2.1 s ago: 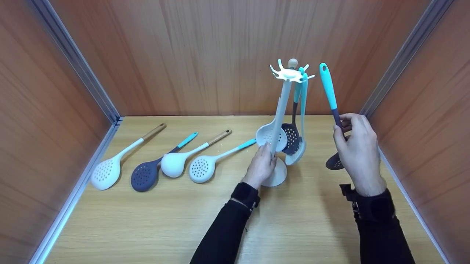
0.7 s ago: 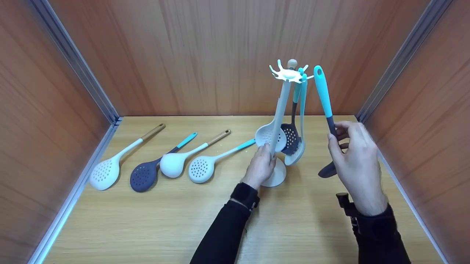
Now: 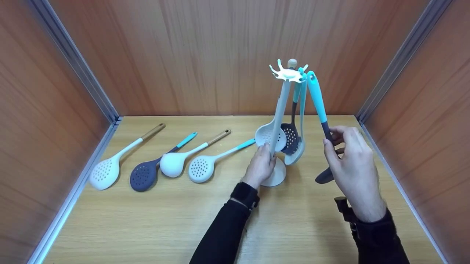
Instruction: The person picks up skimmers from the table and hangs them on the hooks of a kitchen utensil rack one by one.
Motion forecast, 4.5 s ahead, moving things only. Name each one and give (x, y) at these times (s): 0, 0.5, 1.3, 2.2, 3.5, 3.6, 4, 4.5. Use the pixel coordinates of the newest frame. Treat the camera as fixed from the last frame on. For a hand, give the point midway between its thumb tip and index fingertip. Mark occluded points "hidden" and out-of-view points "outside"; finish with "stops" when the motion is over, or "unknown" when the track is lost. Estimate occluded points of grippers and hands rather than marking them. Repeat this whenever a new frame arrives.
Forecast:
dark skimmer with turquoise handle: (325, 127) (322, 129) (317, 131) (309, 128) (300, 126) stops
right hand: (324, 136) (322, 137) (317, 138) (308, 137) (298, 137) (297, 137) (297, 138) (287, 145)

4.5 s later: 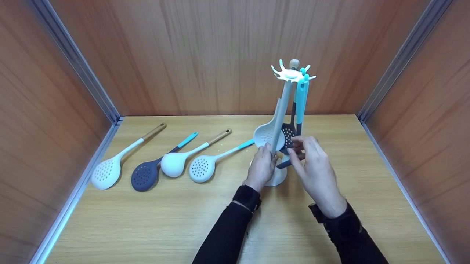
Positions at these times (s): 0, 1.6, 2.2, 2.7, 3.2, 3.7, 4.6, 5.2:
dark skimmer with turquoise handle: (299, 125) (304, 110) stops
right hand: (288, 146) (275, 128) stops

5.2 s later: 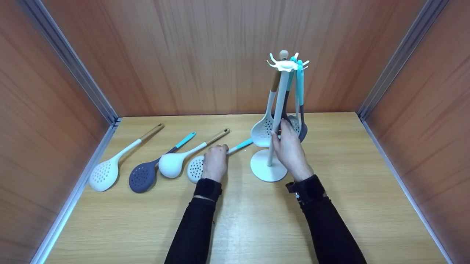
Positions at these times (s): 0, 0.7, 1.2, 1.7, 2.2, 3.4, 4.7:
pale skimmer with turquoise handle: (219, 155) (219, 152) (219, 148) (220, 144) (220, 140) (222, 132) (224, 120)
left hand: (222, 153) (219, 149) (218, 146) (217, 143) (218, 138) (219, 132) (219, 122)

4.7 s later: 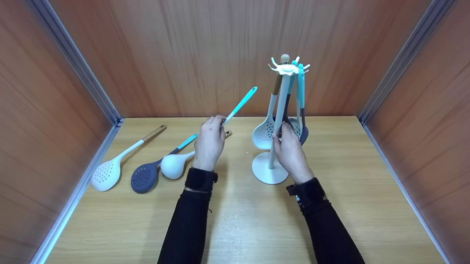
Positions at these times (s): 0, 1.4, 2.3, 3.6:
pale skimmer with turquoise handle: (225, 122) (227, 114) (230, 108) (237, 102)
left hand: (221, 123) (224, 114) (228, 108) (233, 103)

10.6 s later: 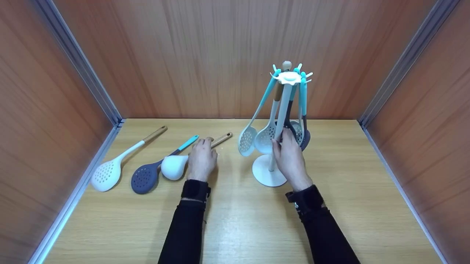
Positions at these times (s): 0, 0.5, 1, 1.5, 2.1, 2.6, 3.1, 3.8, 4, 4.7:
white ladle with wooden handle: (196, 153) (196, 153) (196, 153) (197, 154) (198, 156) (200, 159) (200, 159) (201, 154) (201, 152) (204, 145)
left hand: (209, 145) (206, 148) (202, 149) (202, 151) (202, 155) (202, 158) (203, 157) (203, 150) (203, 149) (205, 142)

